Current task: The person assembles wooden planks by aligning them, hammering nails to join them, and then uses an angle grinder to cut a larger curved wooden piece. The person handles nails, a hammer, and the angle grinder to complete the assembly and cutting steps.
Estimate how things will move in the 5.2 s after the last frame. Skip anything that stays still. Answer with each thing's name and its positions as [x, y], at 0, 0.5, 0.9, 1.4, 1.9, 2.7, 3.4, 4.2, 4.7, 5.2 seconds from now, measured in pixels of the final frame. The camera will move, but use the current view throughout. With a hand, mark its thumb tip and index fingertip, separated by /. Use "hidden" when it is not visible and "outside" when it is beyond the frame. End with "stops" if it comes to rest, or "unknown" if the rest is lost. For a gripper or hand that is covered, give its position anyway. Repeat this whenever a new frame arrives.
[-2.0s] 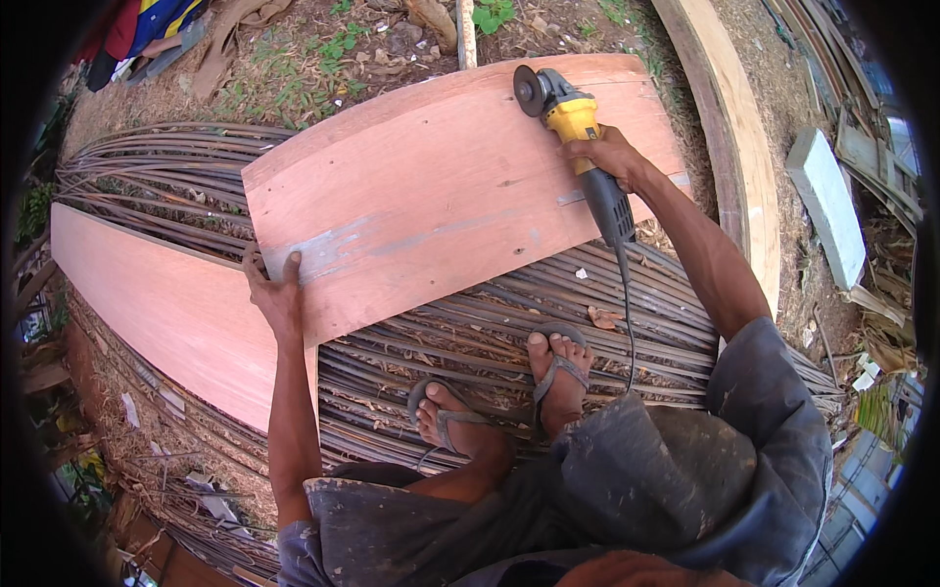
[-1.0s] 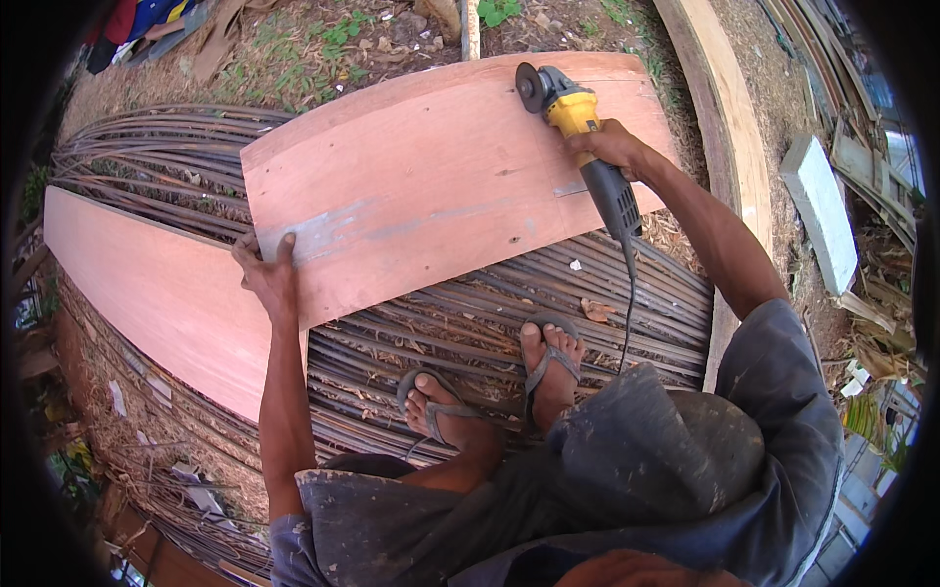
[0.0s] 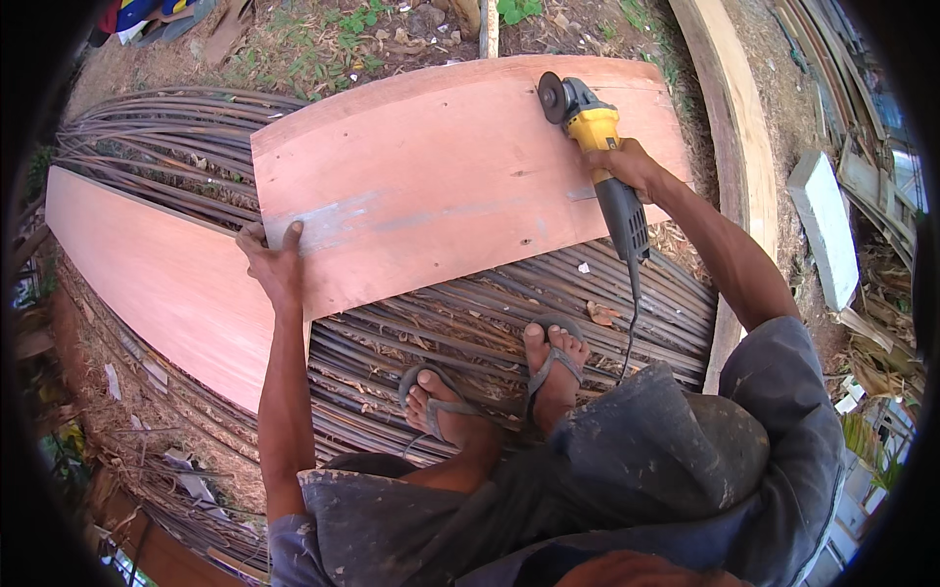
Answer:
yellow and black angle grinder: [602, 156] [601, 160] [609, 165] [607, 167] [606, 167] [609, 180] [608, 182] [609, 191] [609, 189] [618, 196]
left hand: [297, 222]/[262, 229] [301, 228]/[259, 220] [466, 283]/[466, 210] [475, 283]/[478, 215] [474, 281]/[477, 215] [474, 279]/[479, 213] [474, 274]/[471, 209] [467, 276]/[467, 210] stops
right hand: [584, 162]/[593, 164] [583, 166]/[588, 163] [594, 173]/[596, 168] [591, 176]/[594, 173] [591, 180]/[598, 178] [594, 189]/[600, 186] [597, 191]/[597, 187] [594, 206]/[600, 200] [592, 204]/[603, 202] [601, 214]/[612, 212]

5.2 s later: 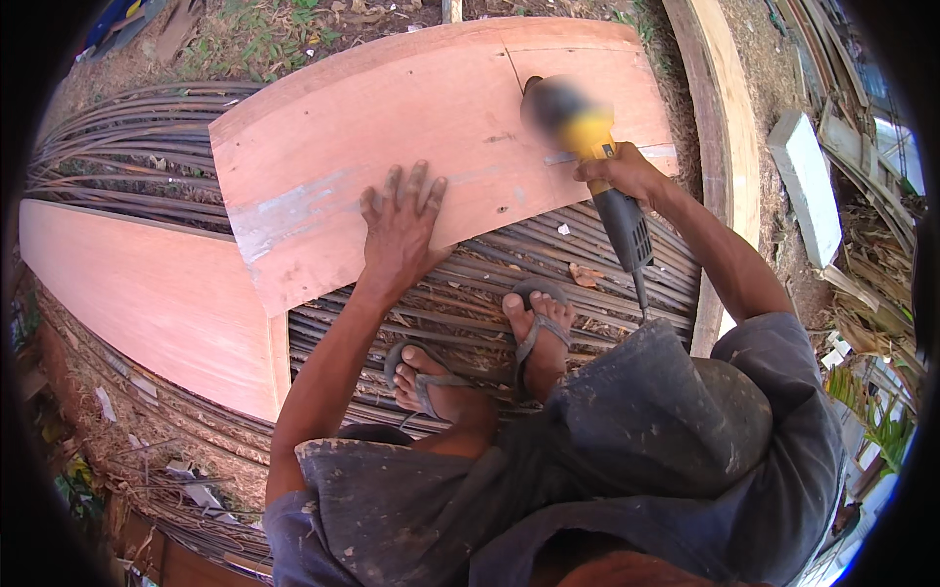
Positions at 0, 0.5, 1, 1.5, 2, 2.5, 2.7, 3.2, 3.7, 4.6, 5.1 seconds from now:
yellow and black angle grinder: [596, 156] [595, 159] [599, 167] [600, 172] [606, 182] [604, 182] [602, 182] [609, 194] [604, 193] stops
right hand: [579, 175]/[590, 172] [577, 174]/[590, 172] [579, 184]/[589, 182] [581, 189]/[591, 187] [587, 200]/[595, 199] [587, 199]/[597, 199] [585, 198]/[594, 198] [589, 213]/[596, 208] stops

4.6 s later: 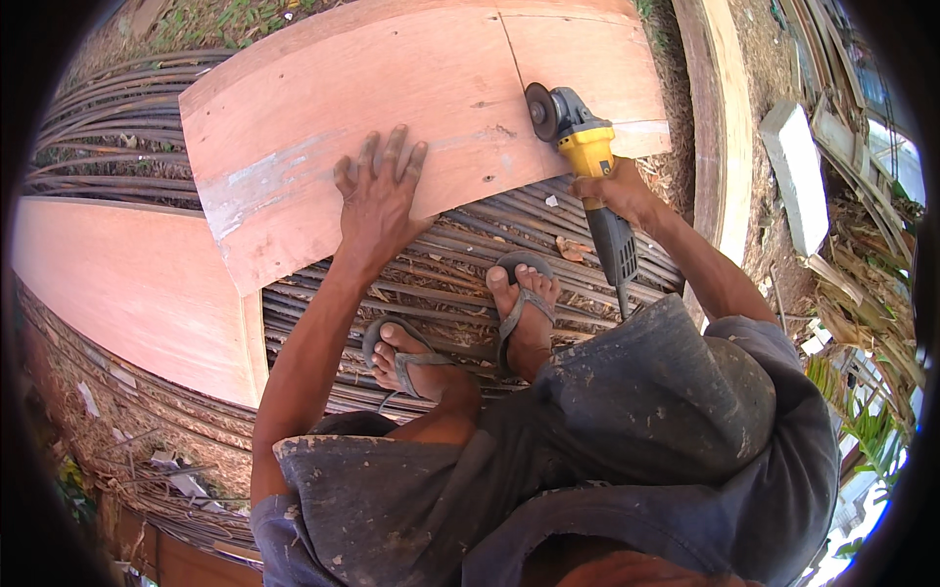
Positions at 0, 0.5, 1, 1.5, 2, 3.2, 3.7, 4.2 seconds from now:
yellow and black angle grinder: [593, 170] [592, 172] [609, 138] [607, 130] [597, 122] [664, 216] [662, 119] [584, 9]
plywood panel with wooden edge strip and grey paint smear: [421, 120] [421, 120] [421, 120] [421, 120] [421, 120] [401, 126] [263, 212] [295, 230]
left hand: [428, 218]/[422, 144] [430, 215]/[422, 141] [552, 267]/[547, 243] [541, 250]/[541, 226] [536, 247]/[525, 211] outside/[313, 24] [105, 261]/[109, 320] [158, 326]/[173, 364]
right hand: [573, 188]/[579, 179] [573, 186]/[579, 179] [588, 130]/[581, 134] [577, 124]/[579, 128] [577, 117]/[569, 122] [650, 224]/[644, 212] [646, 129]/[645, 117] [570, 17]/[581, 9]

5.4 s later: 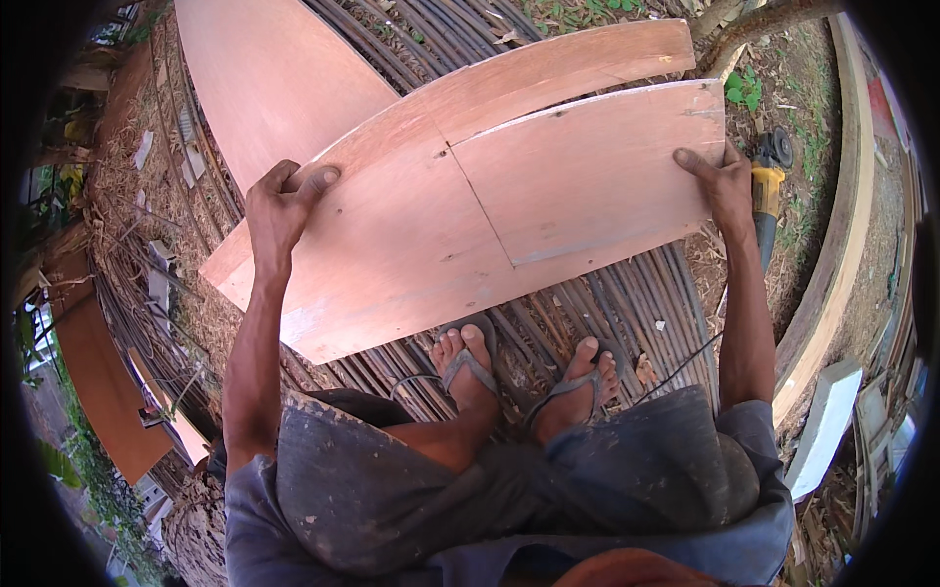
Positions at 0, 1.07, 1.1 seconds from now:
plywood panel with wooden edge strip and grey paint smear: [463, 205] [433, 257] [429, 260]
rectangular plywood offcut: [595, 172] [555, 207] [551, 207]
left hand: [338, 170]/[298, 200] [473, 131]/[415, 147] [472, 135]/[416, 148]
right hand: [675, 152]/[687, 134] [661, 96]/[646, 103] [650, 95]/[637, 102]

